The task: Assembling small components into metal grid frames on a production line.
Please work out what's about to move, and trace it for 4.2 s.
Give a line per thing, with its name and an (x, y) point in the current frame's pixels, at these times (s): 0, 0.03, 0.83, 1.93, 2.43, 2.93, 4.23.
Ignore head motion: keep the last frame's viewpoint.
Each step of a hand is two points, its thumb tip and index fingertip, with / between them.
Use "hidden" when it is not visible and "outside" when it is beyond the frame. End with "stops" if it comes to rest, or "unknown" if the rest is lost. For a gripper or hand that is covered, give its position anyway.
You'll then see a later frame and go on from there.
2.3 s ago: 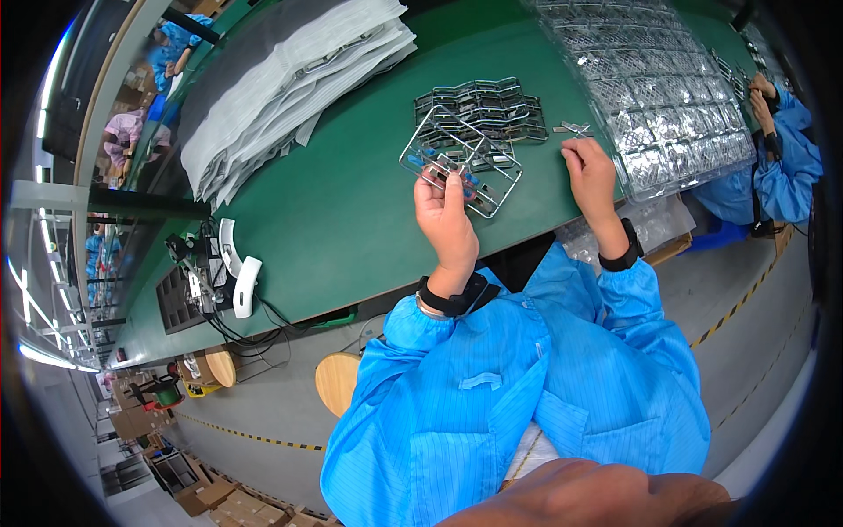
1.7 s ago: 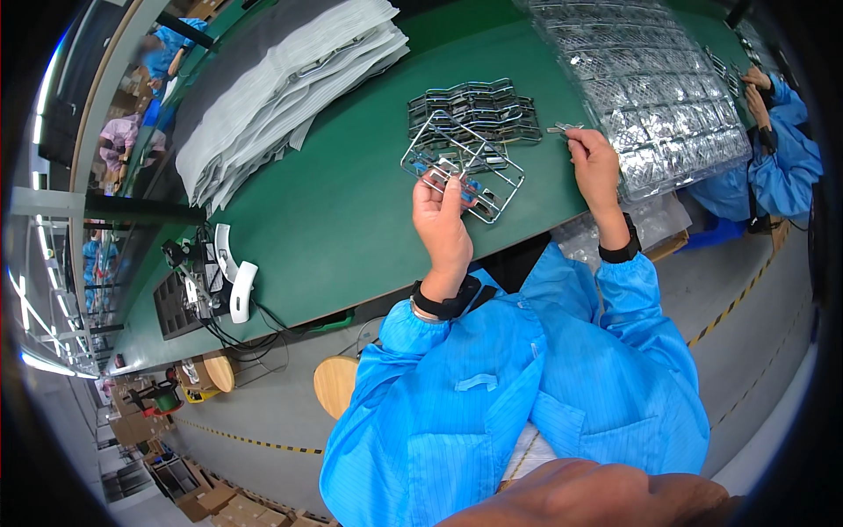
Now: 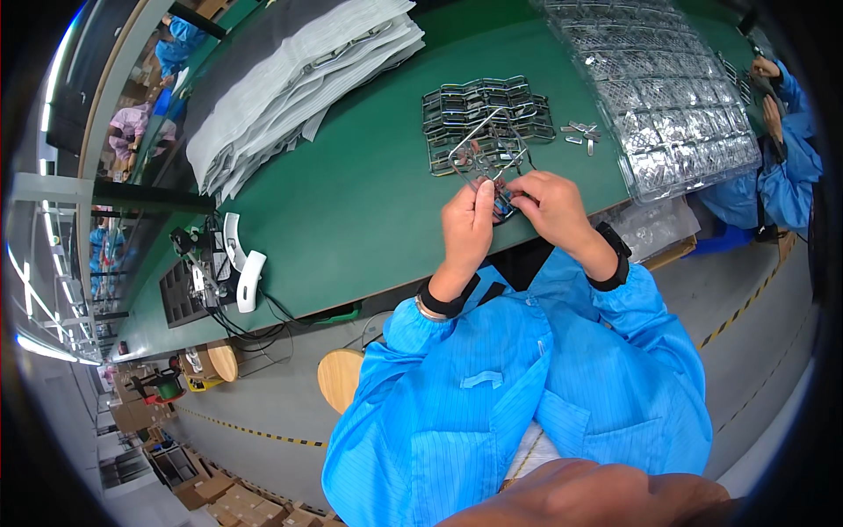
chrome wire grid frame: (493, 161) (493, 161) (485, 176) (485, 160) (510, 156) (532, 151) (462, 151)
small metal clip: (507, 192) (507, 192) (510, 214) (510, 199) (519, 189) hidden hidden
left hand: (487, 187)/(499, 190) (487, 187)/(500, 190) (475, 179)/(492, 197) (493, 185)/(491, 177) (515, 197)/(511, 185) (539, 202)/(534, 176) (468, 193)/(453, 186)
right hand: (518, 205)/(514, 193) (518, 206)/(514, 194) (529, 220)/(525, 219) (525, 216)/(524, 206) (528, 197)/(529, 194) (548, 178)/(548, 176) (541, 156)/(541, 153)

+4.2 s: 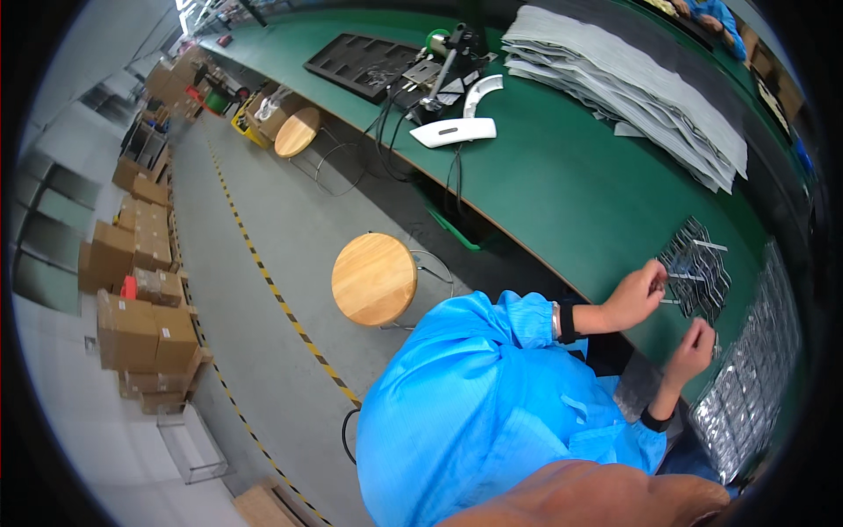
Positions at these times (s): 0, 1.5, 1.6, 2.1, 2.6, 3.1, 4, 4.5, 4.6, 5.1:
chrome wire grid frame: (688, 274) (688, 307) (684, 306) (685, 310) stops
left hand: (660, 295)/(661, 281) (664, 313)/(667, 308) (668, 315)/(671, 313) (665, 321)/(670, 318) (669, 322)/(672, 322) stops
right hand: (696, 328)/(697, 326) (668, 336)/(686, 324) (678, 344)/(698, 330) (682, 329)/(704, 316) (677, 338)/(685, 334) (674, 343)/(680, 341) (677, 338)/(686, 334) (681, 332)/(692, 329) (678, 331)/(687, 329) (676, 340)/(684, 333)

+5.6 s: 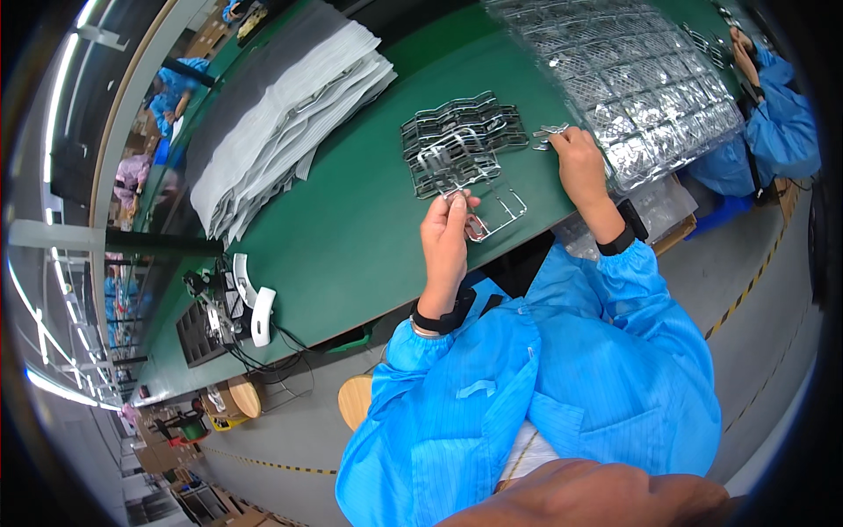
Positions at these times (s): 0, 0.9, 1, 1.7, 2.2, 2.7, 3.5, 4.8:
chrome wire grid frame: (468, 188) (489, 193) (500, 190) (499, 203) (497, 203) (495, 198) (483, 202) (501, 216)
small metal clip: (551, 136) (499, 169) (492, 174) (490, 193) (486, 197) (485, 198) hidden hidden
left hand: (459, 202)/(467, 196) (476, 207)/(479, 198) (484, 211)/(482, 199) (480, 207)/(489, 202) (477, 205)/(488, 202) (482, 209)/(481, 201) (464, 205)/(472, 204) (486, 217)/(487, 213)
right hand: (564, 152)/(555, 138) (507, 188)/(511, 176) (505, 192)/(505, 177) (506, 203)/(501, 190) (506, 208)/(504, 206) (499, 214)/(499, 203) (555, 146)/(550, 136) (511, 186)/(500, 173)

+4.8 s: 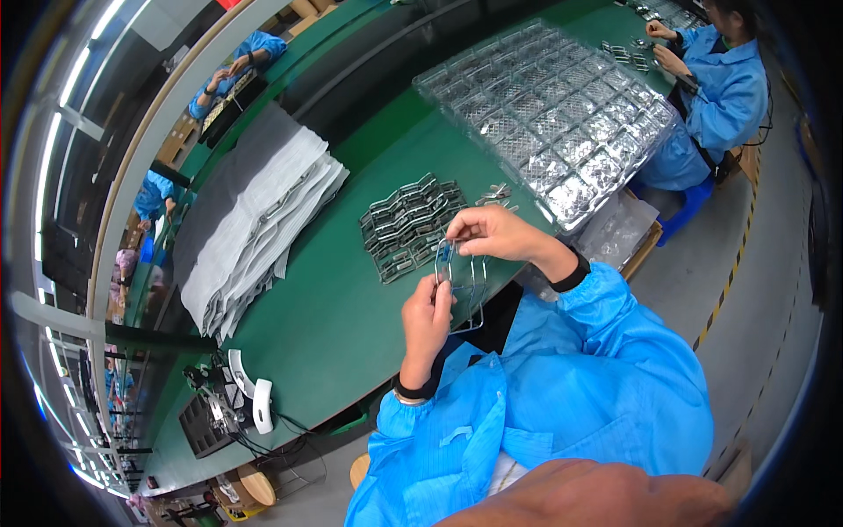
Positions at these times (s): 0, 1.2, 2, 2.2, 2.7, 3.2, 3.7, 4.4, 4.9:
chrome wire grid frame: (460, 283) (485, 273) (474, 295) (472, 297) (474, 294) (473, 292) (473, 291) (478, 289) (466, 291)
left hand: (447, 287)/(448, 283) (470, 274)/(473, 271) (459, 269)/(459, 262) (458, 269)/(456, 264) (461, 271)/(460, 264) (465, 276)/(465, 263) (462, 273)/(457, 258) (462, 272)/(459, 262) (445, 274)/(447, 265)
right hand: (462, 255)/(451, 245) (477, 249)/(465, 229) (475, 266)/(459, 247) (468, 266)/(456, 253) (460, 262)/(459, 258) (464, 271)/(457, 264) (466, 263)/(468, 255) (475, 244)/(467, 249) (493, 213)/(486, 204)

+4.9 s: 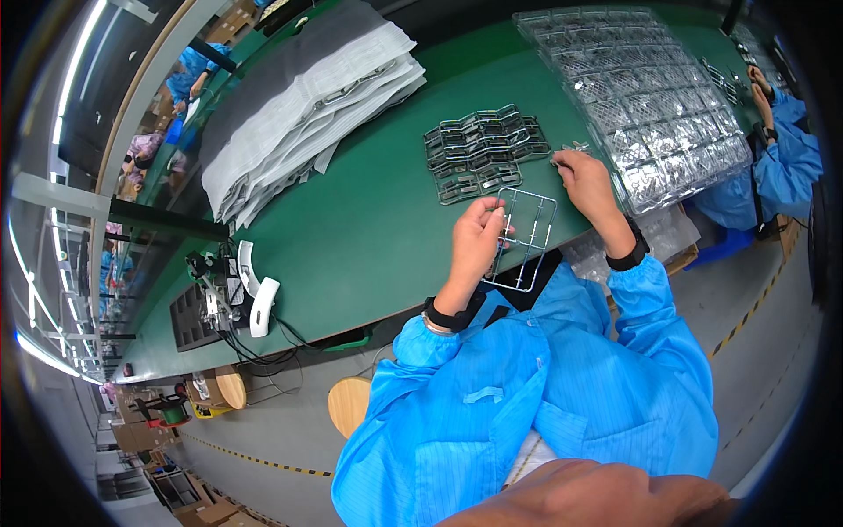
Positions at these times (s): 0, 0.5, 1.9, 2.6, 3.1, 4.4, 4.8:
chrome wire grid frame: (518, 238) (518, 239) (518, 243) (531, 228) (535, 227) (524, 202) (528, 189)
small metal clip: (555, 161) (559, 165) (668, 161) hidden hidden hidden hidden
left hand: (503, 214)/(505, 207) (497, 214)/(502, 207) (501, 215)/(503, 209) (506, 210)/(515, 204) (517, 239)/(498, 196) (525, 229)/(519, 199) (519, 231)/(527, 198)
right hand: (565, 169)/(560, 159) (564, 175)/(556, 165) (672, 167)/(672, 166) (535, 229)/(530, 215) (524, 228)/(522, 216) (537, 221)/(539, 211) (540, 211)/(535, 204)

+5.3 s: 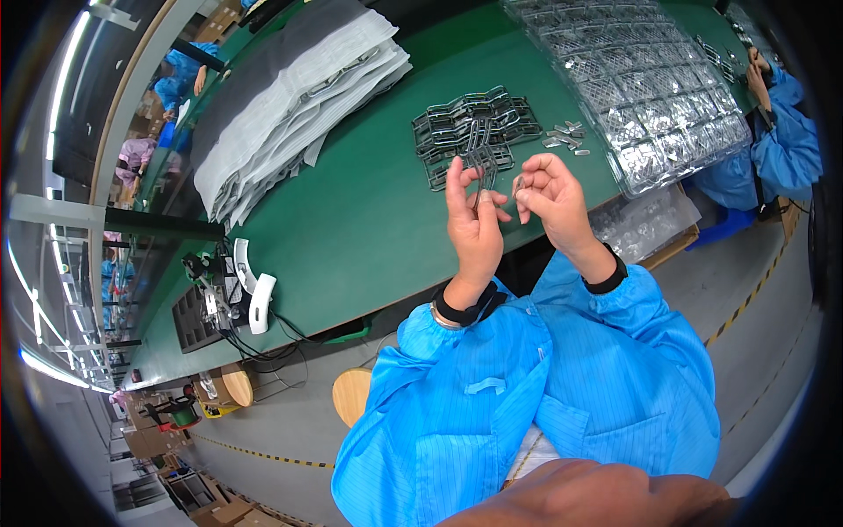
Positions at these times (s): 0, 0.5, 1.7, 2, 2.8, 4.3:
chrome wire grid frame: (483, 165) (524, 175) (519, 164) stops
left hand: (491, 197)/(471, 163) (515, 199)/(527, 199) (496, 177)/(502, 165) (514, 188)/(519, 182) (515, 208)/(517, 194) (510, 197)/(511, 182)
right hand: (524, 194)/(524, 171) (531, 214)/(519, 168) (557, 176)/(552, 155) (564, 174)/(565, 154) (527, 205)/(527, 189) (526, 204)/(524, 195)

